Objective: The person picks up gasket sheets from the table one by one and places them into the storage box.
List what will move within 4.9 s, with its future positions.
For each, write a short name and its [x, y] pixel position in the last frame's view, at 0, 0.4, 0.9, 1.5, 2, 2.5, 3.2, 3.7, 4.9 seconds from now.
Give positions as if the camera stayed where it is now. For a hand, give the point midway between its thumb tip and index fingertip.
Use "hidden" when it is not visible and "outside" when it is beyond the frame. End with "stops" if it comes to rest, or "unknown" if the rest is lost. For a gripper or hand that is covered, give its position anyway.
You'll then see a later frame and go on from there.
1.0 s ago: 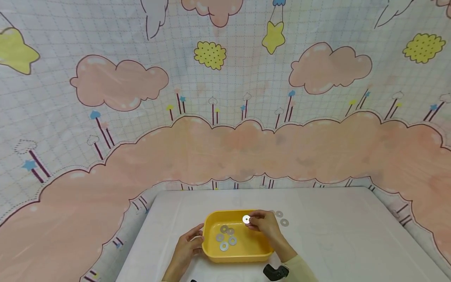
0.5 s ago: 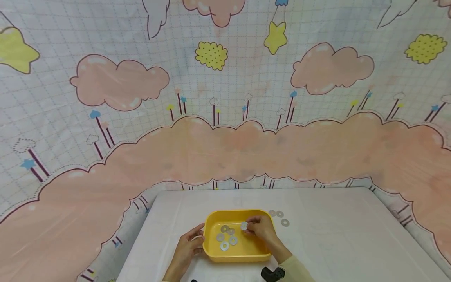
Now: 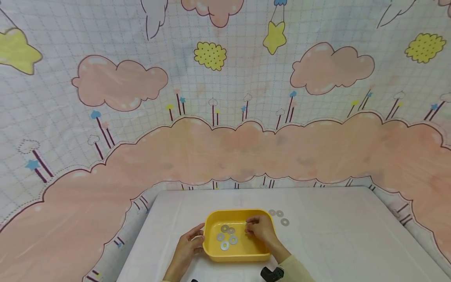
right hand: [243, 224] [244, 219] [253, 214] [270, 208] [279, 209] [280, 212] [283, 217] [281, 220] [287, 222]

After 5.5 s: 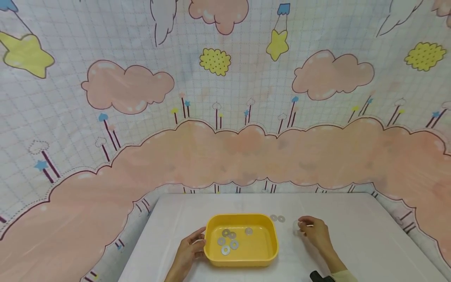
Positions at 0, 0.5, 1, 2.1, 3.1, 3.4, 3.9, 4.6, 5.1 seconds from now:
silver metal washer: [297, 228] [294, 224] [288, 221] [262, 228] [245, 237] [246, 242] [249, 246] stops
right hand: [294, 221] [291, 220] [286, 217] [259, 224] [243, 234] [243, 237] [242, 239] [253, 225] [264, 212]

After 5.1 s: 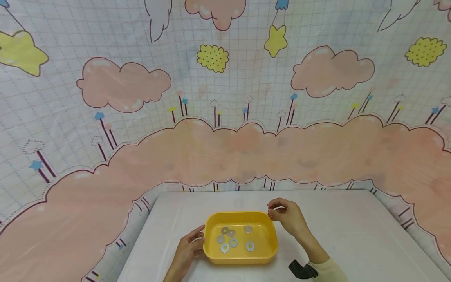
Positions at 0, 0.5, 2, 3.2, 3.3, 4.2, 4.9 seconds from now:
right hand: [264, 209] [275, 200] [277, 213] [280, 216] [282, 216] [284, 211] [280, 208]

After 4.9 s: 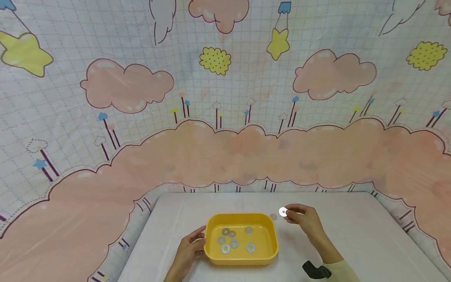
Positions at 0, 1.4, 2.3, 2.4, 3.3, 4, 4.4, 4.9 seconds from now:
silver metal washer: [283, 211] [255, 226] [247, 230] [246, 231] [248, 239] stops
right hand: [281, 209] [253, 222] [244, 227] [243, 229] [243, 227] [259, 218] [270, 212] [277, 207]

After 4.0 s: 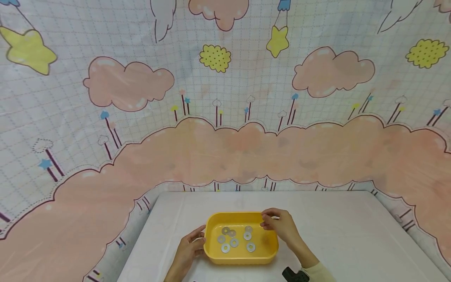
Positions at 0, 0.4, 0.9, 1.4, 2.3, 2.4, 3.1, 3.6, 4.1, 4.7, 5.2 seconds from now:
silver metal washer: [273, 215] [273, 215] [273, 215] [273, 215] [273, 215] [273, 215] [274, 215] [277, 215] [282, 216] [280, 215] [271, 215]
right hand: [258, 215] [269, 208] [276, 204] [278, 204] [270, 212] [270, 213] [268, 215] [272, 215] [277, 214] [278, 211] [269, 211]

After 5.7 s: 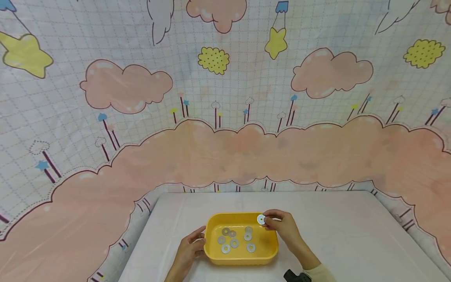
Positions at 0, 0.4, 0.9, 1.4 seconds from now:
silver metal washer: [261, 219] [253, 225] [244, 232] [241, 241]
right hand: [259, 217] [251, 222] [242, 229] [238, 238]

